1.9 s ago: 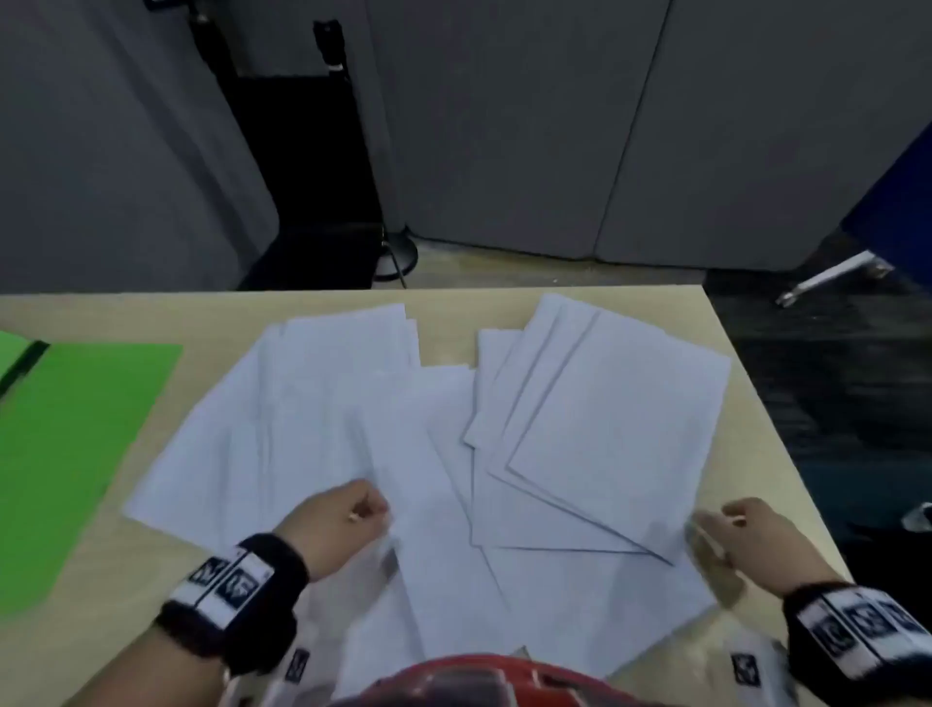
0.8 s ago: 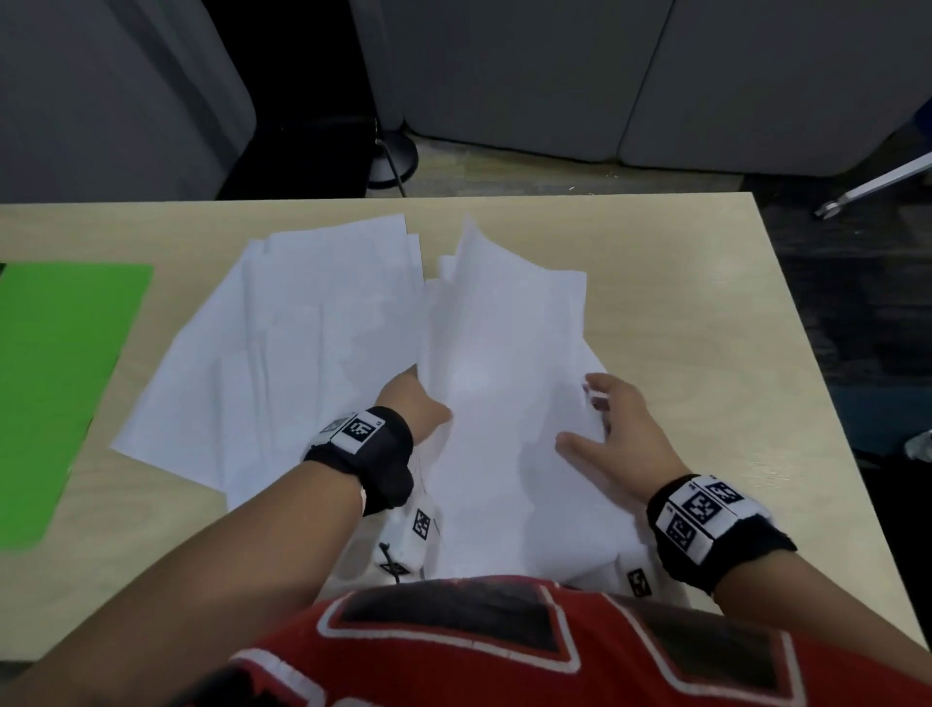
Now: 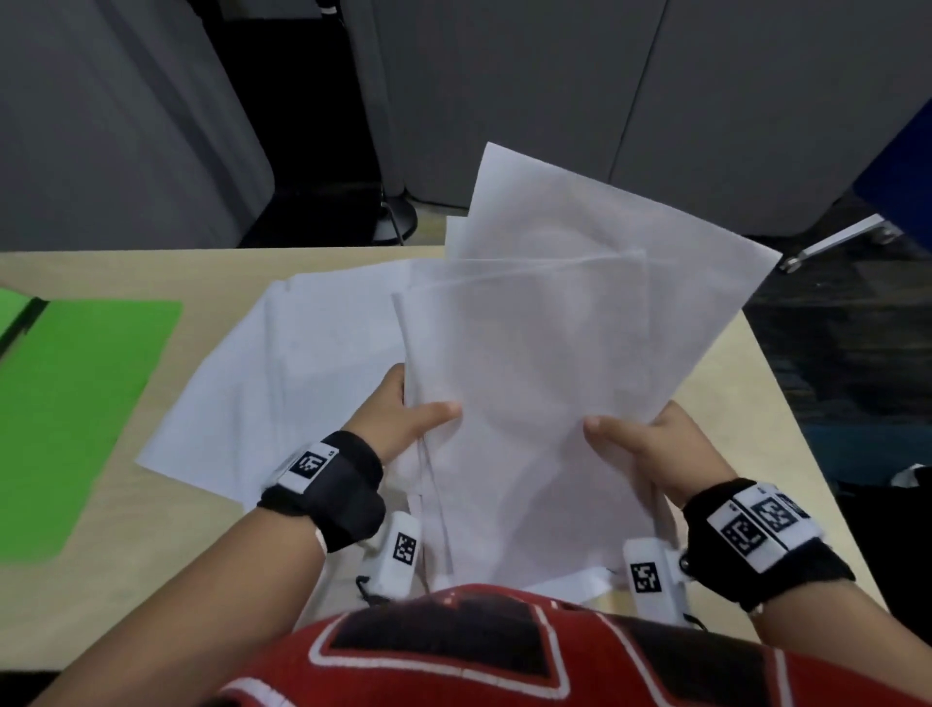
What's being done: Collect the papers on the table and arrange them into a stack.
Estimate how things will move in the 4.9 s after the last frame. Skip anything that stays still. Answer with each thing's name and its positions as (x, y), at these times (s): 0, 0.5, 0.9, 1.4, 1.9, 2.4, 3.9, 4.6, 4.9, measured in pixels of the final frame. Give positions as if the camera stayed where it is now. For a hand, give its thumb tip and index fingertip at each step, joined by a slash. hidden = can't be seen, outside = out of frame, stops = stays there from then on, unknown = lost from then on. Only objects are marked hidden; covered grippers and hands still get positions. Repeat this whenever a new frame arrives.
stack of white papers: (539, 394) (564, 432) (534, 422) (565, 318) (555, 370) (535, 367) (514, 348) (470, 429) (441, 442)
left hand: (466, 406)/(440, 375) (437, 403)/(440, 438) (476, 437)/(463, 420) (442, 409)/(458, 368) (463, 386)/(469, 349) (445, 377)/(454, 357) (423, 380)/(424, 372) (307, 411)/(260, 411) (338, 421)/(303, 422)
right hand: (593, 426)/(584, 407) (627, 436)/(616, 411) (596, 441)/(582, 414) (593, 401)/(597, 369) (599, 398)/(612, 356) (581, 389)/(602, 338) (587, 375)/(580, 356) (571, 410)/(551, 392) (544, 433)/(535, 423)

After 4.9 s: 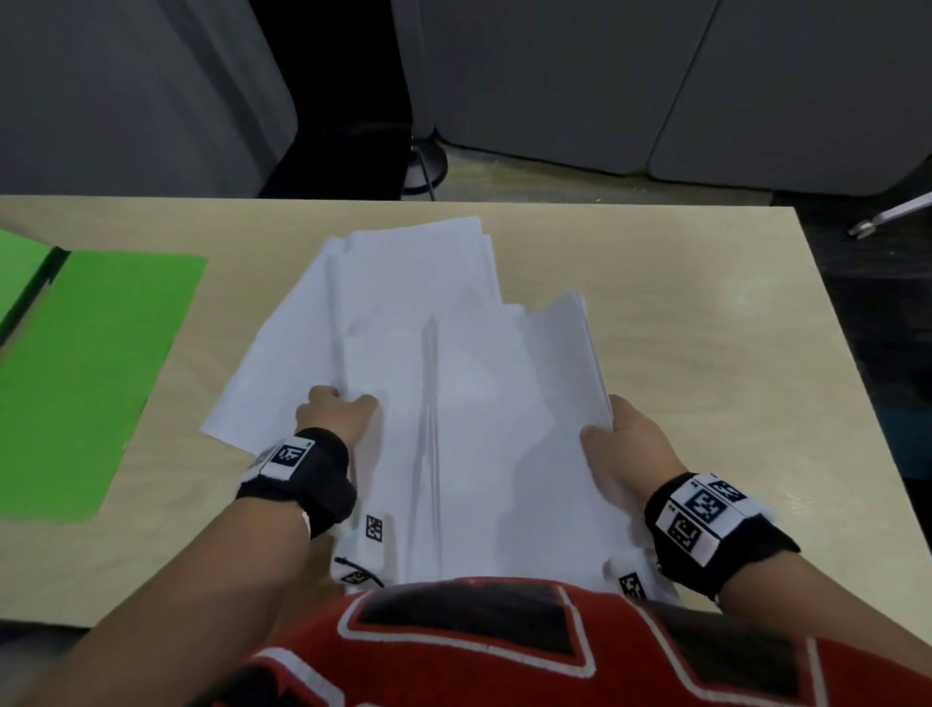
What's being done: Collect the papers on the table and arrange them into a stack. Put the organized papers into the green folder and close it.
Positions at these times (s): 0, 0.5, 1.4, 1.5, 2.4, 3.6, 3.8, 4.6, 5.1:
stack of white papers: (481, 430) (499, 425) (510, 421) (511, 415) (489, 414) (538, 322) (562, 253) (600, 376) (590, 397)
left hand: (370, 398)/(333, 395) (440, 433)/(426, 407) (452, 444)/(451, 422) (443, 449)/(446, 421) (362, 337)/(313, 332) (432, 397)/(439, 361) (442, 370)/(434, 337) (466, 380)/(436, 274) (487, 414)/(466, 331)
right hand: (594, 426)/(583, 413) (570, 430)/(587, 419) (587, 418)/(615, 404) (587, 410)/(619, 391) (588, 416)/(587, 395) (638, 381)/(645, 363) (691, 368)/(686, 364) (711, 395)/(803, 301) (720, 376)/(748, 320)

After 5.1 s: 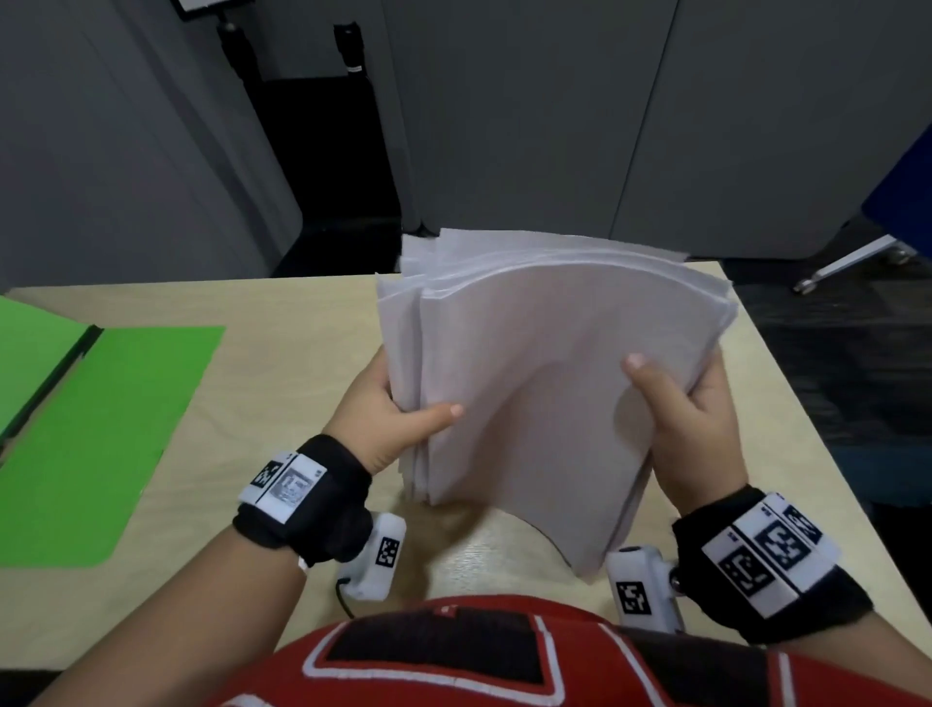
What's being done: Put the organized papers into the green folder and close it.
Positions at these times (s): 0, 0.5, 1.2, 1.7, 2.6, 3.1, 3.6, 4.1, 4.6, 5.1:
stack of white papers: (542, 386) (541, 363) (529, 356) (531, 357) (503, 359) (516, 356) (508, 348) (507, 344) (514, 334) (490, 418)
left hand: (462, 404)/(445, 349) (468, 385)/(449, 314) (453, 362)/(449, 336) (453, 355)/(455, 329) (432, 353)/(429, 308) (436, 365)/(425, 322) (453, 373)/(448, 348) (443, 361)/(441, 352) (413, 353)/(418, 341) (401, 352)/(398, 307)
right hand: (630, 356)/(646, 318) (592, 366)/(641, 300) (582, 367)/(595, 345) (607, 348)/(602, 323) (608, 347)/(657, 293) (599, 354)/(642, 300) (579, 364)/(586, 337) (594, 354)/(584, 338) (575, 364)/(639, 312) (578, 391)/(570, 375)

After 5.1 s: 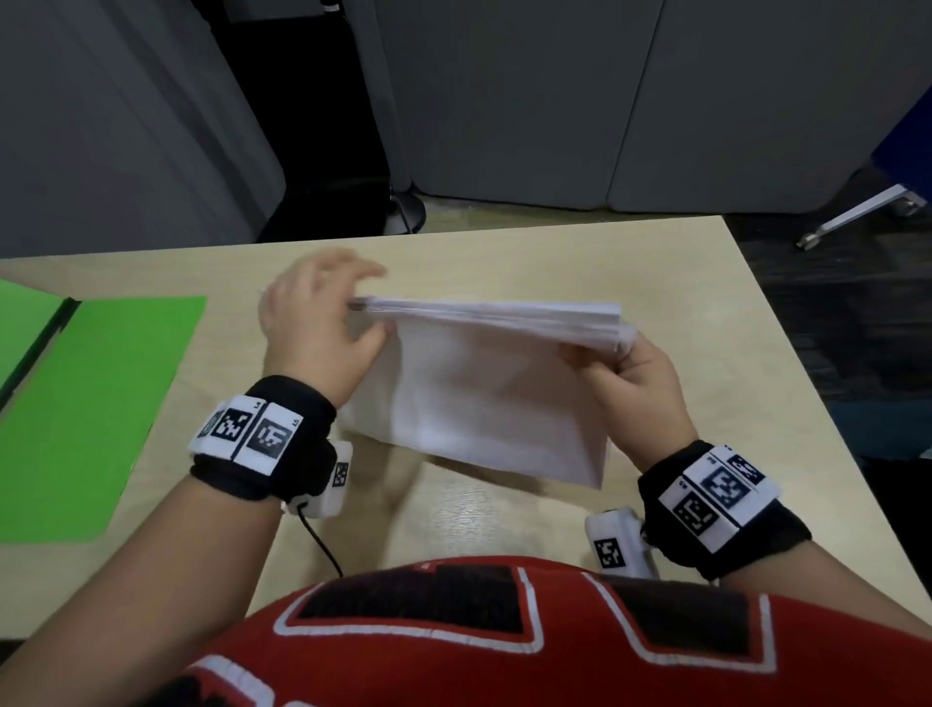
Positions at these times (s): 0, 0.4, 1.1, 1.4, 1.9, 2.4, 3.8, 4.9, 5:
stack of white papers: (481, 386) (480, 383) (488, 340) (461, 355) (471, 358) (487, 338) (481, 368) (535, 313) (546, 299)
left hand: (386, 319)/(381, 271) (348, 336)/(345, 308) (355, 334)/(352, 317) (374, 360)/(360, 340) (375, 367)/(368, 353) (370, 343)/(359, 323) (436, 312)/(453, 296) (454, 305)/(461, 303) (458, 290)/(454, 308)
right hand: (572, 356)/(564, 339) (622, 323)/(612, 314) (622, 331)/(640, 296) (585, 369)/(585, 352) (578, 360)/(576, 364) (610, 329)/(611, 312) (535, 346)/(517, 341) (605, 310)/(588, 295) (623, 306)/(603, 298)

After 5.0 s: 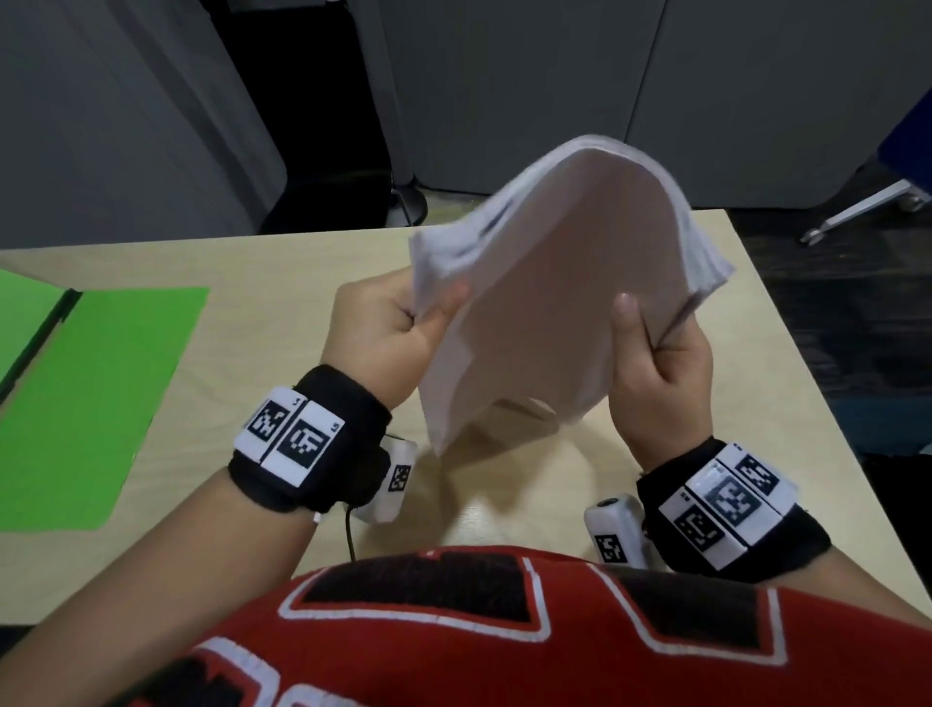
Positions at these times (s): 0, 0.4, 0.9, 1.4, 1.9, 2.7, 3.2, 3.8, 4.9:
stack of white papers: (546, 289) (507, 291) (503, 272) (502, 304) (508, 297) (515, 314) (523, 295) (507, 303) (493, 334)
left hand: (459, 280)/(454, 298) (444, 320)/(438, 311) (432, 310)/(431, 302) (435, 307)/(429, 286) (439, 317)/(434, 302) (433, 261)/(452, 207) (443, 313)/(451, 310) (454, 345)/(457, 320) (442, 362)/(430, 347)
right hand: (623, 296)/(604, 288) (585, 320)/(570, 297) (582, 316)/(575, 306) (584, 312)/(608, 277) (573, 316)/(584, 292) (641, 318)/(646, 241) (600, 310)/(594, 325) (562, 341)/(559, 339) (562, 370)/(562, 362)

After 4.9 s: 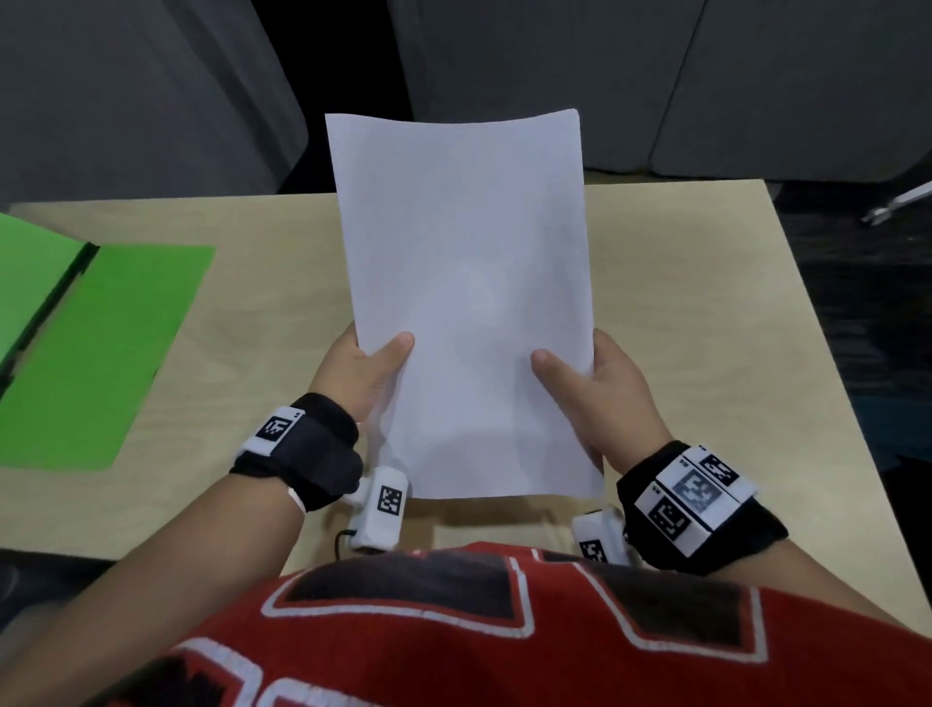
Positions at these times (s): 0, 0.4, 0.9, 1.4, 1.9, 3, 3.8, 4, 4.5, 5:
stack of white papers: (473, 306) (413, 304) (69, 253) outside outside (158, 291) (136, 289) (151, 293) (189, 316) (211, 335)
green folder: (80, 343) (80, 343) (80, 343) outside (96, 328) (183, 332) (219, 343) (213, 342) (131, 329) outside
left hand: (416, 333)/(409, 317) (372, 336)/(365, 319) (198, 343)/(200, 337) (155, 357)/(152, 343) (155, 336)/(162, 331) (199, 339)/(194, 334) (136, 336)/(97, 345) (123, 335)/(106, 353) (42, 243)/(54, 266) (72, 197)/(106, 206)
right hand: (543, 348)/(546, 340) (529, 326)/(507, 317) (366, 304)/(345, 307) (297, 304)/(278, 304) (315, 317)/(298, 318) (395, 335)/(396, 350) (400, 335)/(390, 354) (400, 335)/(397, 353) (411, 340)/(425, 348) (431, 370)/(435, 388)

